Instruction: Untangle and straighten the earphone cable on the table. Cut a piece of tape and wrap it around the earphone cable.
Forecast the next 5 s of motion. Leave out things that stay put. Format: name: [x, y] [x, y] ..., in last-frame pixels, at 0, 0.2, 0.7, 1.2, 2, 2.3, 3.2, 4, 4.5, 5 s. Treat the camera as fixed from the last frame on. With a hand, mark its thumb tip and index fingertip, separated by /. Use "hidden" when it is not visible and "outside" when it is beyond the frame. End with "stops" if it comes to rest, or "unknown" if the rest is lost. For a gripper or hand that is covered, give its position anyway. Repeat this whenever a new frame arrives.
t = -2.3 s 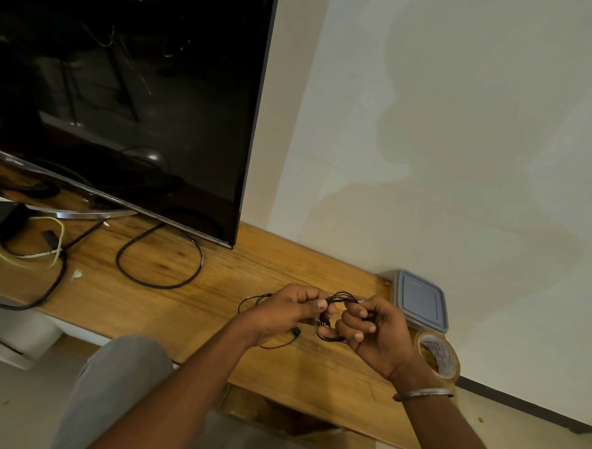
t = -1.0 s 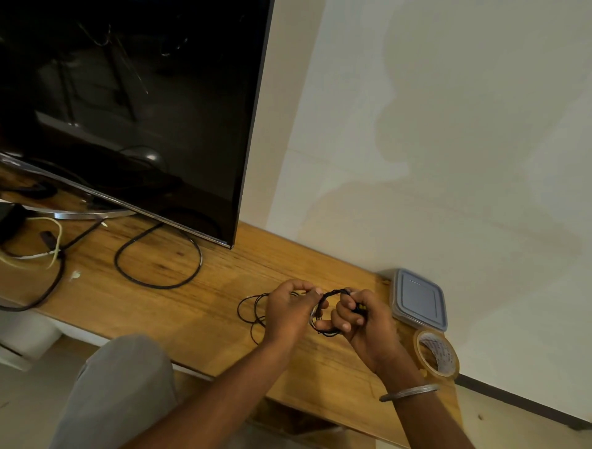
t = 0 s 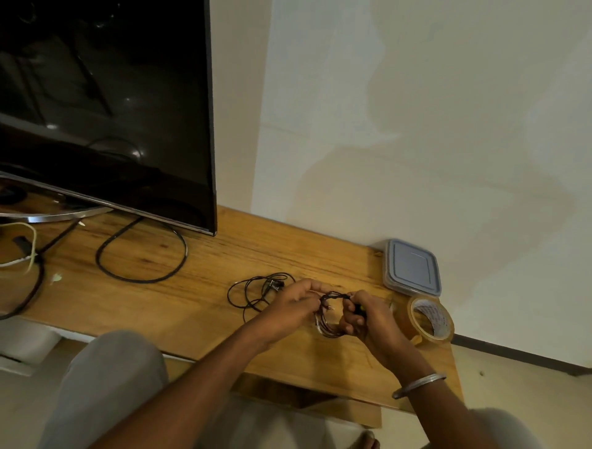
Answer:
black earphones with yellow tips: [333, 314] [332, 319] [333, 334] [330, 340] [335, 340] stops
brown tape roll: [427, 320] [427, 320] [427, 320] [427, 320] [426, 317] [425, 318] [369, 315] [365, 309] [365, 298] [352, 284]
orange-handled scissors: hidden [394, 325] [394, 325] [394, 325] [394, 325] [394, 325] hidden hidden hidden [382, 321]
left hand: [316, 299]/[332, 294] [322, 297]/[339, 298] [321, 324]/[325, 316] [329, 316]/[323, 314] [329, 283]/[335, 294] [366, 313]/[367, 297] [352, 322]/[349, 310] [345, 306]/[345, 300] [334, 289]/[331, 293] [330, 278]/[330, 275]
right hand: [352, 296]/[349, 310] [352, 303]/[349, 316] [340, 316]/[342, 319] [340, 316]/[341, 314] [426, 339]/[418, 328] [412, 317]/[415, 324] [362, 326]/[358, 317] [378, 318]/[363, 296] [376, 302]/[376, 281] [390, 321]/[395, 323]

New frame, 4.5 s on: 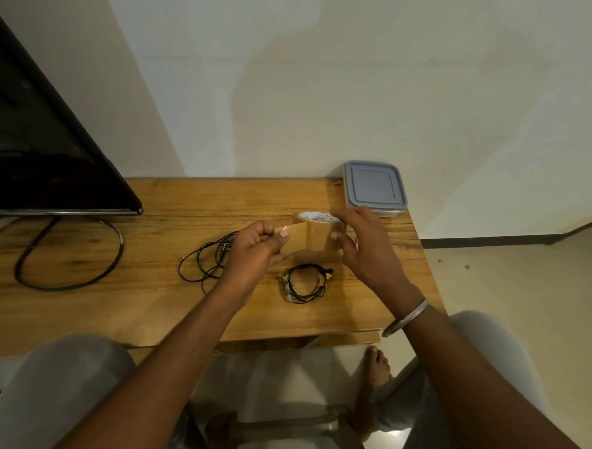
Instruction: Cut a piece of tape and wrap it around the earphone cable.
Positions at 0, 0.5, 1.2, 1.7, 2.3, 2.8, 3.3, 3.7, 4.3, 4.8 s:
brown tape roll: [320, 233] [301, 223] [296, 219] [292, 220] [284, 221] [277, 220] [272, 219] [270, 217] [270, 214] [284, 207]
orange-handled scissors: hidden [351, 250] [357, 254] [356, 257] [307, 252] [265, 269] [257, 251] [250, 248] [250, 245] [295, 228]
left hand: [285, 234]/[283, 238] [277, 224]/[280, 220] [268, 220]/[270, 218] [258, 217]/[262, 218] [255, 217]/[250, 221] stops
right hand: [335, 234]/[331, 212] [358, 248]/[364, 248] [353, 264]/[373, 259] [358, 267]/[371, 262] [309, 266]/[303, 280] [277, 276]/[266, 296] [276, 256]/[264, 280] [270, 257]/[267, 273] [270, 254]/[271, 271] [306, 243]/[307, 259]

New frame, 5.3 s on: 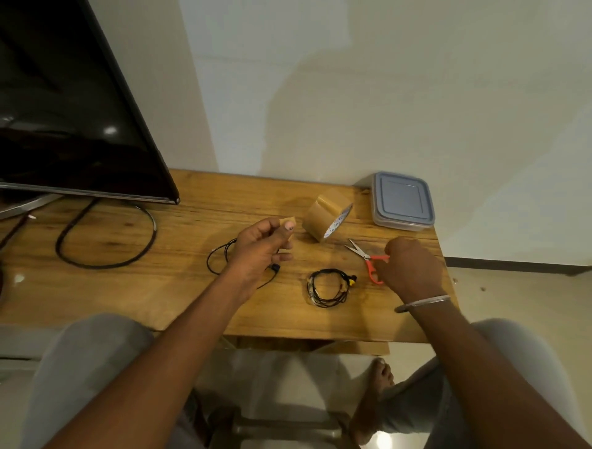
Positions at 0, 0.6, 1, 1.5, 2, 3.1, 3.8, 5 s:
black earphones with yellow tips: [329, 288] [329, 288] [329, 288] [332, 286] [326, 287] [324, 286] [322, 280] [318, 280]
small piece of brown tape: [288, 227] [310, 231] [311, 234] [345, 242] [330, 263] [324, 274] hidden [320, 265]
left hand: [293, 225]/[294, 227] [315, 233]/[315, 239] [314, 235]/[317, 229] [323, 272]/[314, 261] [316, 270]/[313, 268] [314, 264]/[309, 264] [321, 269]/[322, 248] [320, 258]/[317, 272]
right hand: [376, 258]/[388, 256] [312, 247]/[305, 249] [316, 244]/[307, 242] [350, 251]/[348, 252] [333, 264]/[329, 257] [328, 275]/[321, 270] [327, 267]/[324, 266] [322, 264]/[319, 262]

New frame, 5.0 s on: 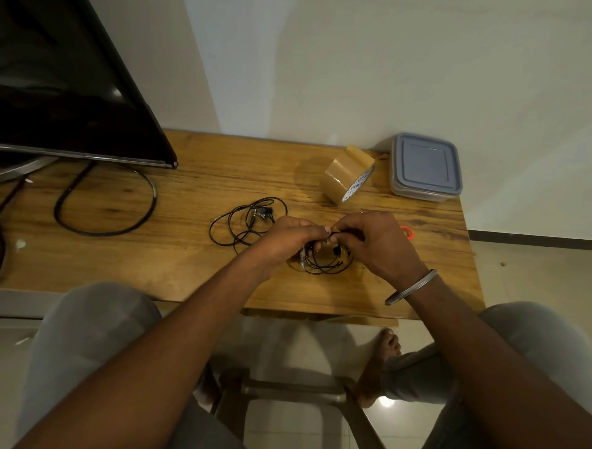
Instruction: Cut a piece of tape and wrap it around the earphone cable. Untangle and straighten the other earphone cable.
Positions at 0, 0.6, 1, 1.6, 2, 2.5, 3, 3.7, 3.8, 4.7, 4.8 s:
plain black earphones: [247, 223] [247, 223] [247, 223] [247, 223] [247, 223] [247, 223] [262, 228] [249, 242] [239, 246] [286, 224] [300, 216]
small piece of brown tape: [329, 237] [329, 235] [330, 238] [325, 238] [327, 239] [342, 236] stops
left hand: [330, 230]/[327, 245] [330, 226]/[327, 240] [333, 230]/[328, 243] [327, 235]/[322, 248] [326, 235]/[325, 240] [317, 209]/[313, 213] [251, 210]/[248, 211] [225, 176]/[223, 184] [231, 159]/[230, 178] [310, 169]/[325, 178] [312, 204]/[314, 202]
right hand: [332, 237]/[329, 234] [334, 230]/[330, 227] [334, 242]/[333, 237] [328, 243]/[320, 237] [330, 240]/[325, 238] [349, 234]/[341, 225] [350, 218]/[341, 215] [306, 231]/[297, 220] [309, 227]/[299, 220] [327, 176]/[316, 177] [345, 165]/[335, 167]

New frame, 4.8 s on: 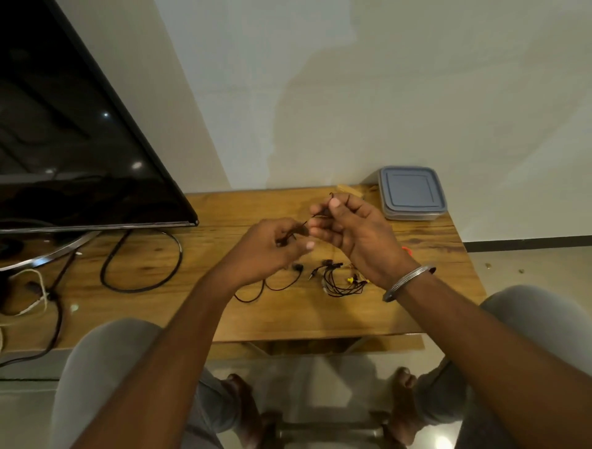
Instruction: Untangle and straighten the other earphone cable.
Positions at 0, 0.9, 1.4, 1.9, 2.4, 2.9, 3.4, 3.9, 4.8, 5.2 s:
plain black earphones: [296, 248] [282, 244] [293, 220] [269, 237] [310, 237] [290, 226] [299, 225] [301, 217] [293, 198] [280, 210]
left hand: [311, 238]/[313, 236] [286, 210]/[283, 193] [260, 199]/[271, 214] [244, 181]/[250, 175] [304, 231]/[306, 243] [264, 195]/[276, 197] [290, 207]/[280, 198] [273, 206]/[284, 214] [248, 209]/[257, 219] [252, 197]/[251, 193]
right hand: [331, 203]/[323, 207] [292, 248]/[285, 245] [338, 213]/[333, 209] [283, 265]/[278, 269] [347, 193]/[338, 190] [298, 244]/[291, 240] [320, 223]/[311, 220] [354, 193]/[342, 203] [353, 195]/[336, 187] [279, 263]/[275, 233]

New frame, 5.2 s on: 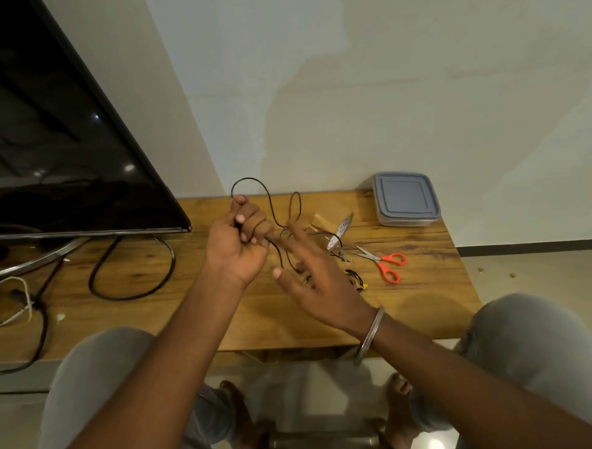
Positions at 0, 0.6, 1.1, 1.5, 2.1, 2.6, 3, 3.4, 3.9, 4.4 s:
plain black earphones: [276, 218] [300, 230] [306, 243] [305, 243] [307, 233] [308, 232] [306, 234] [307, 232] [305, 235] [303, 225]
left hand: [247, 204]/[246, 200] [226, 210]/[246, 225] [304, 235]/[315, 231] [307, 233]/[311, 233] [284, 218]/[287, 223] [295, 225]/[303, 227] [293, 224]/[299, 227] [291, 226]/[296, 228] [295, 228]/[300, 230] [271, 219]/[274, 226]
right hand: [274, 272]/[270, 240] [332, 222]/[322, 214] [313, 235]/[313, 232] [315, 235]/[306, 226] [342, 220]/[340, 211] [325, 226]/[323, 227] [318, 233]/[320, 206] [324, 225]/[320, 217] [312, 233]/[320, 205] [348, 206]/[342, 208]

